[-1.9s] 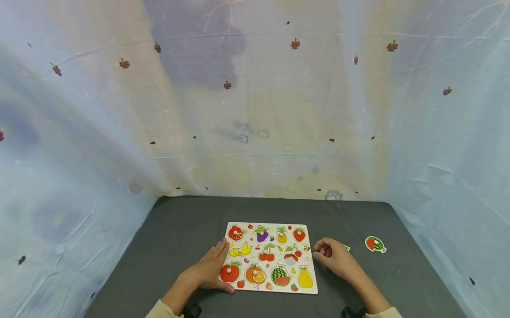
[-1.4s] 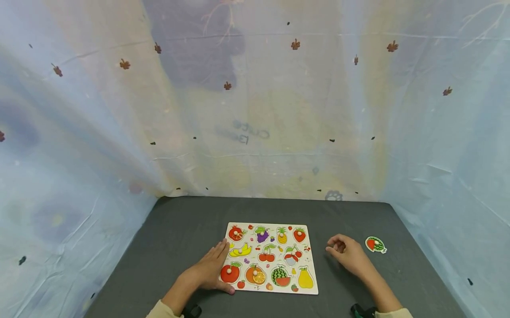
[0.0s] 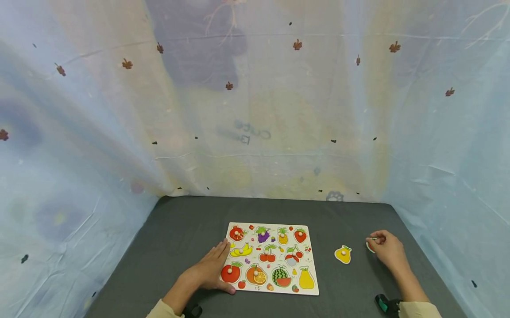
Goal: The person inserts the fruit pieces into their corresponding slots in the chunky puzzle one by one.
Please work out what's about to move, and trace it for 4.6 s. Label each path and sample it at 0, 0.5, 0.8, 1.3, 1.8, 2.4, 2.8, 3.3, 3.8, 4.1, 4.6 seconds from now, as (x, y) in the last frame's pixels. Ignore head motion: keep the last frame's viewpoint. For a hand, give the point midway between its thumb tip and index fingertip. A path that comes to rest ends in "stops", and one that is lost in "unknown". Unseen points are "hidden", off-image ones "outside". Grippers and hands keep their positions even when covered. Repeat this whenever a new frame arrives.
watermelon puzzle piece: (373, 245) (375, 245) (375, 245) (375, 245) (374, 245) (362, 241) (353, 239) (341, 239) (327, 242) (319, 245) (312, 249)
right hand: (369, 239) (375, 240) (376, 243) (378, 246) (377, 245) (365, 241) (355, 239) (341, 240) (326, 243) (318, 246) (309, 248)

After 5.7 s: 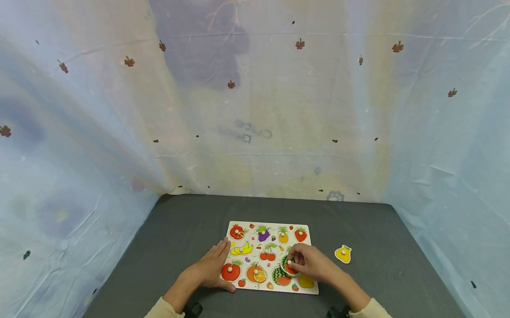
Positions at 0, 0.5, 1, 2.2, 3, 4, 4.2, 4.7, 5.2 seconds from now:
watermelon puzzle piece: (289, 265) (285, 271) (281, 275) stops
right hand: (286, 265) (281, 271) (277, 276) (278, 277) (292, 270) (315, 260) (318, 259) (327, 256) (334, 255)

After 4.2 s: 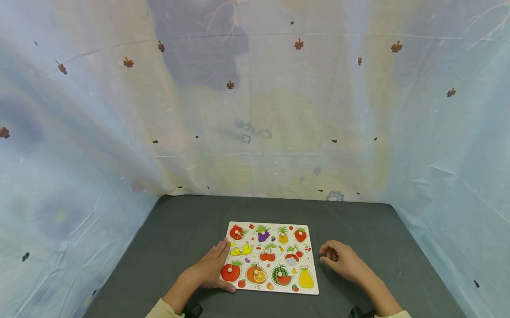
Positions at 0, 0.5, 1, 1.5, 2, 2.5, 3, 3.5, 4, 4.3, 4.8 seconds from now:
yellow pear puzzle piece: (343, 254) (343, 254) (343, 254) (342, 255) (342, 255) (342, 255) (342, 255) (337, 255) (329, 255) (326, 257) (320, 260)
right hand: (318, 259) (327, 256) (334, 255) (337, 255) (339, 255) (341, 255) (341, 256) (335, 256) (328, 258) (324, 259) (318, 262)

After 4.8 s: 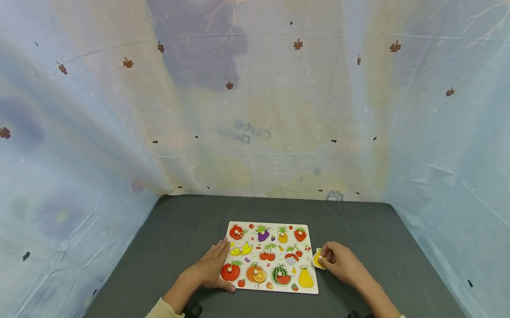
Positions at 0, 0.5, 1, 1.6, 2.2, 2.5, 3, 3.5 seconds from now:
yellow pear puzzle piece: (320, 260) (314, 266) (308, 274) (306, 277) stops
right hand: (318, 261) (311, 268) (306, 275) (303, 279) stops

